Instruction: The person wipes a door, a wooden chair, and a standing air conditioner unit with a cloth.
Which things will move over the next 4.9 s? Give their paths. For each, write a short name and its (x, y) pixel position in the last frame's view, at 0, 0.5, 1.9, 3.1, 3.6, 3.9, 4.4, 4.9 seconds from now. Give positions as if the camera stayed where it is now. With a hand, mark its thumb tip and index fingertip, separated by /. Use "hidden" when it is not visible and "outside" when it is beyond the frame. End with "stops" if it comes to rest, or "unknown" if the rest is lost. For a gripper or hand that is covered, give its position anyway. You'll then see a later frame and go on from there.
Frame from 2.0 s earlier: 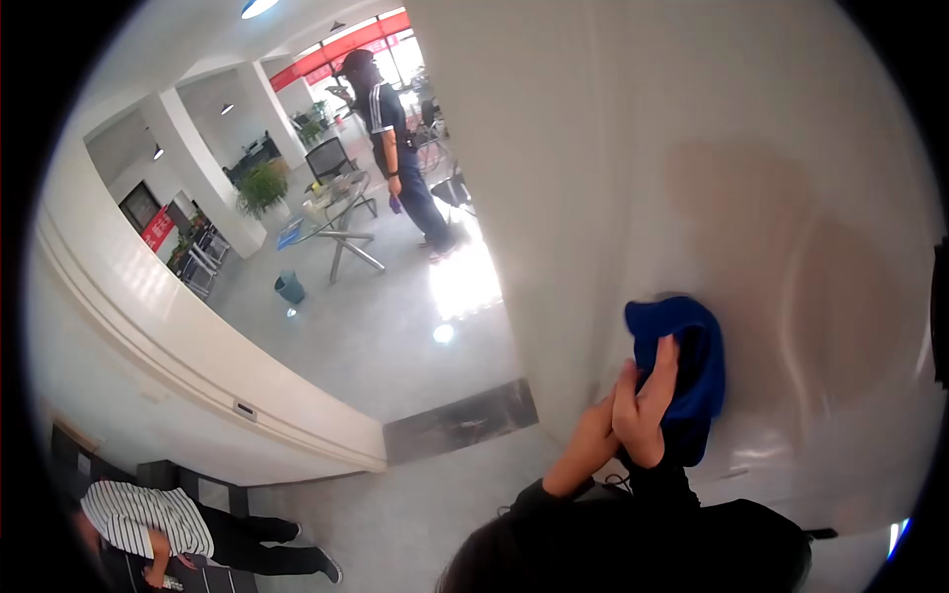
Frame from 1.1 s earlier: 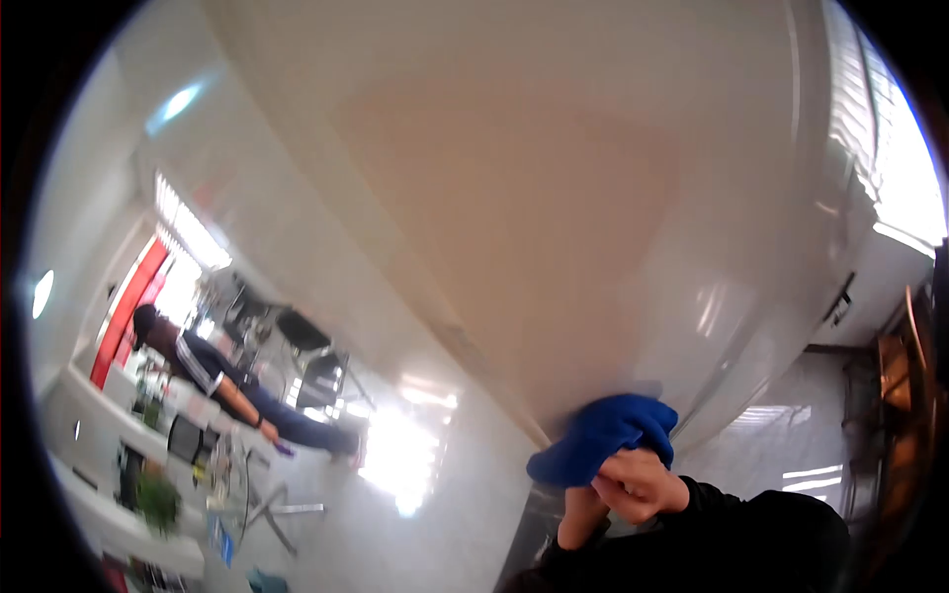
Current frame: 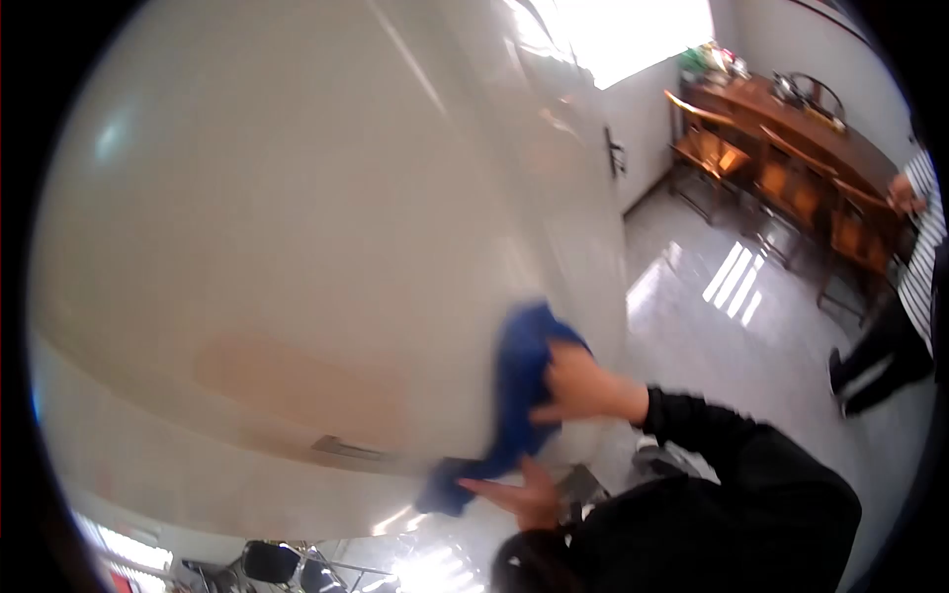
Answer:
blue cleaning cloth: (516, 393) (537, 537) hidden outside (662, 397) (674, 300) (633, 126) (588, 112)
white door with black handle: (430, 208) (430, 208) (430, 208) (430, 208) (430, 208) (430, 208) (430, 208) (450, 183)
left hand: (515, 450)/(454, 479) (535, 580)/outside unknown
right hand: (532, 419)/(544, 373) (538, 553)/(562, 497) unknown

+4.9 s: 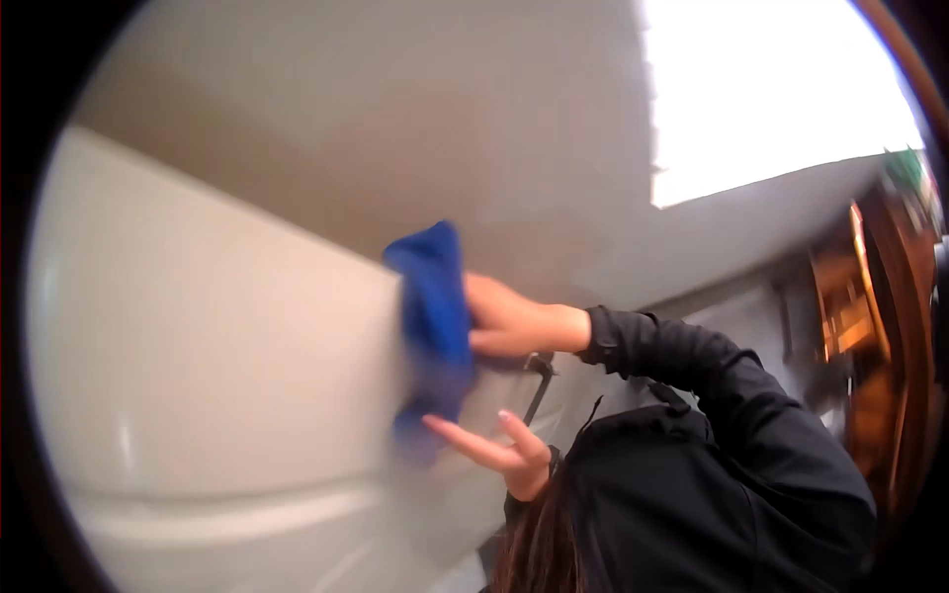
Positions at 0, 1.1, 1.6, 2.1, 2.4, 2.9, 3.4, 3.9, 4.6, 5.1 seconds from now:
blue cleaning cloth: (434, 329) (570, 377) (692, 487) (755, 530) outside (740, 536) (755, 472) (739, 469) (777, 498) (706, 446)
white door with black handle: (252, 415) (359, 466) (410, 515) outside hidden outside outside outside outside outside
left hand: (499, 411)/(428, 412) (624, 374)/(553, 427) (734, 483)/(663, 532) (777, 553)/(723, 582) unknown
right hand: (446, 336)/(416, 294) (547, 375)/(519, 336) (673, 512)/(651, 477) (761, 518)/(739, 522) (806, 577)/outside (755, 520)/(740, 539) (780, 456)/(760, 467) (768, 458)/(752, 452) (803, 483)/(760, 516) (703, 416)/(707, 426)

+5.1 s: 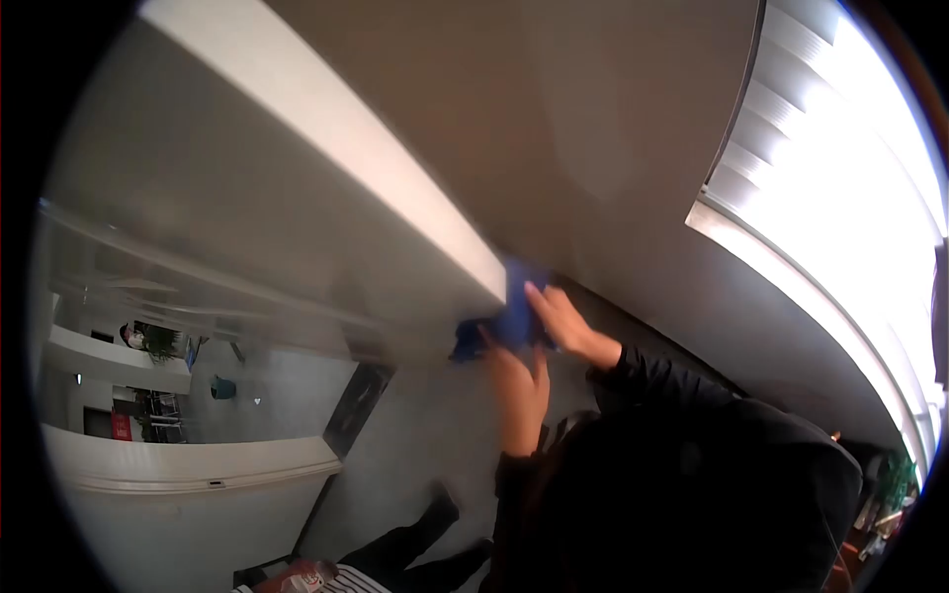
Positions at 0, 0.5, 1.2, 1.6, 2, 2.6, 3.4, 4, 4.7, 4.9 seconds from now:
blue cleaning cloth: (512, 314) (478, 213) (503, 180) (465, 212) (526, 180) (514, 176) (512, 177) (469, 109) (447, 83) (472, 113)
white door with black handle: (252, 237) (287, 179) (365, 140) (338, 124) stops
left hand: (536, 346)/(483, 326) (505, 236)/(458, 216) (482, 202)/(475, 206) (424, 216)/(419, 211) (506, 197)/(499, 192) (497, 197)/(492, 188) (496, 148)/(496, 141) (430, 113)/(416, 107) (415, 110)/(403, 103) (444, 135)/(434, 127)
right hand: (526, 282)/(530, 310) (506, 148)/(478, 164) (520, 161)/(521, 168) (489, 205)/(502, 215) (505, 194)/(514, 191) (514, 191)/(517, 170) (524, 194)/(514, 169) (505, 97)/(505, 78) (464, 50)/(471, 28) (485, 91)/(488, 68)

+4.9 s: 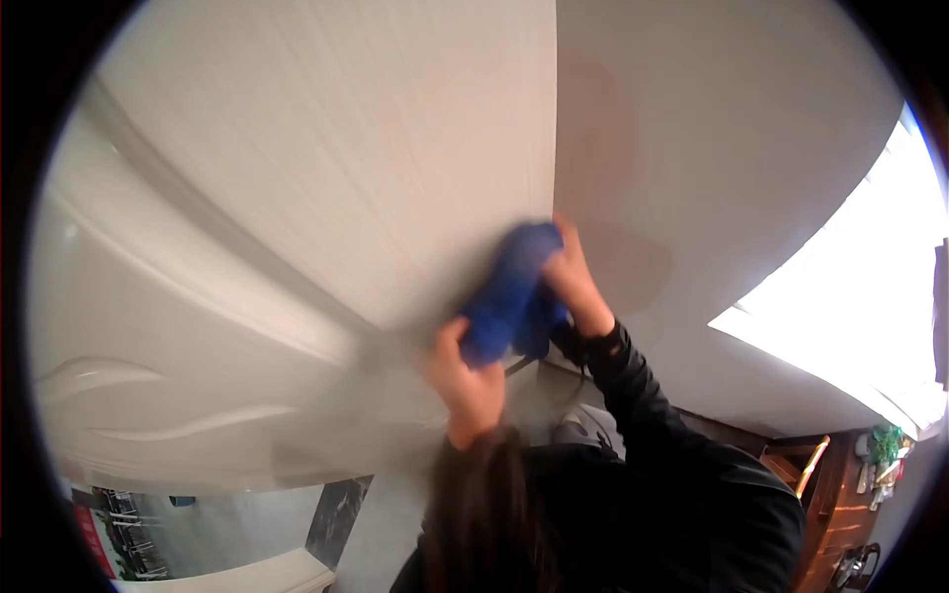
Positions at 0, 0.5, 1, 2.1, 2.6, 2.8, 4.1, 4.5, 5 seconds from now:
blue cleaning cloth: (513, 289) (497, 260) (507, 334) (536, 411) (521, 405) (497, 436) (472, 489) (479, 464) (486, 435)
left hand: (480, 332)/(462, 318) (456, 308)/(439, 299) (451, 373)/(439, 364) (521, 423)/(511, 417) (480, 436)/(469, 431) (422, 441)/(432, 440) (471, 495)/(469, 468) (456, 465)/(473, 449) (410, 475)/(417, 463)
right hand: (524, 248)/(519, 204) (507, 200)/(504, 170) (530, 277)/(549, 203) (560, 379)/(553, 368) (541, 353)/(519, 360) (508, 418)/(478, 391) (439, 481)/(435, 435) (475, 453)/(436, 421) (559, 351)/(545, 328)

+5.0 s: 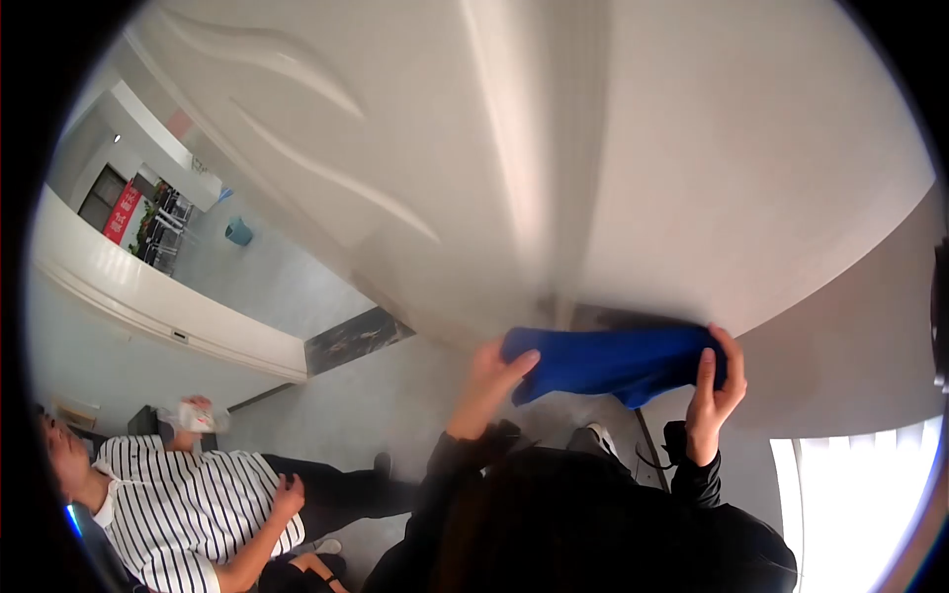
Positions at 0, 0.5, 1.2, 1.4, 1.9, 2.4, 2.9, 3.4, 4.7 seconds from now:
blue cleaning cloth: (615, 362) (520, 339) (380, 217) (398, 191) (230, 184) (243, 204) (391, 269) (305, 260) (255, 308)
left hand: (528, 346)/(537, 342) (434, 339)/(454, 331) (318, 222)/(332, 218) (338, 195)/(356, 192) (210, 221)/(217, 194) (223, 234)/(223, 202) (371, 295)/(373, 278) (279, 274)/(273, 274) (246, 313)/(235, 299)
right hand: (710, 346)/(714, 323) (598, 308)/(631, 276) (425, 209)/(415, 168) (440, 181)/(429, 144) (249, 178)/(222, 148) (244, 202)/(216, 176) (424, 272)/(447, 249) (321, 304)/(306, 280) (251, 314)/(233, 304)

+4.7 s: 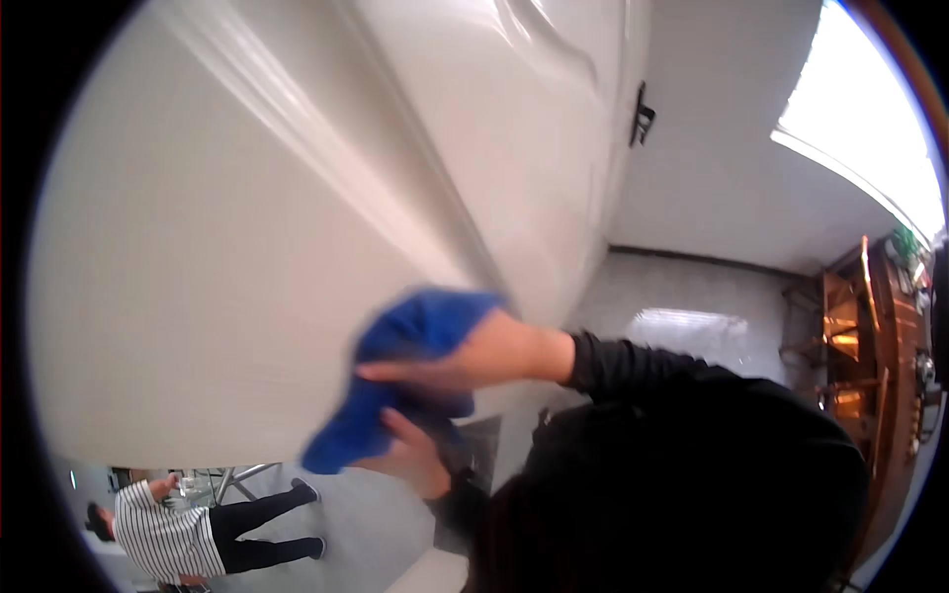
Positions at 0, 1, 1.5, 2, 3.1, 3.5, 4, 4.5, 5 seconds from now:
blue cleaning cloth: (403, 363) (529, 195) (597, 190) (615, 22) (577, 218) (552, 243) (505, 383) (513, 400) (486, 433)
left hand: (382, 410)/(335, 419) (526, 222)/(489, 221) (598, 208)/(594, 211) (634, 98)/(615, 79) (556, 239)/(536, 232) (515, 310)/(492, 306) (491, 458)/(451, 456) (433, 492)/(395, 482) (389, 473)/(352, 461)
right hand: (416, 366)/(372, 375) (541, 182)/(537, 138) (601, 178)/(600, 151) (644, 11)/outside (591, 204)/(582, 160) (567, 211)/(562, 156) (513, 357)/(495, 331) (565, 370)/(532, 363) (533, 418)/(495, 406)

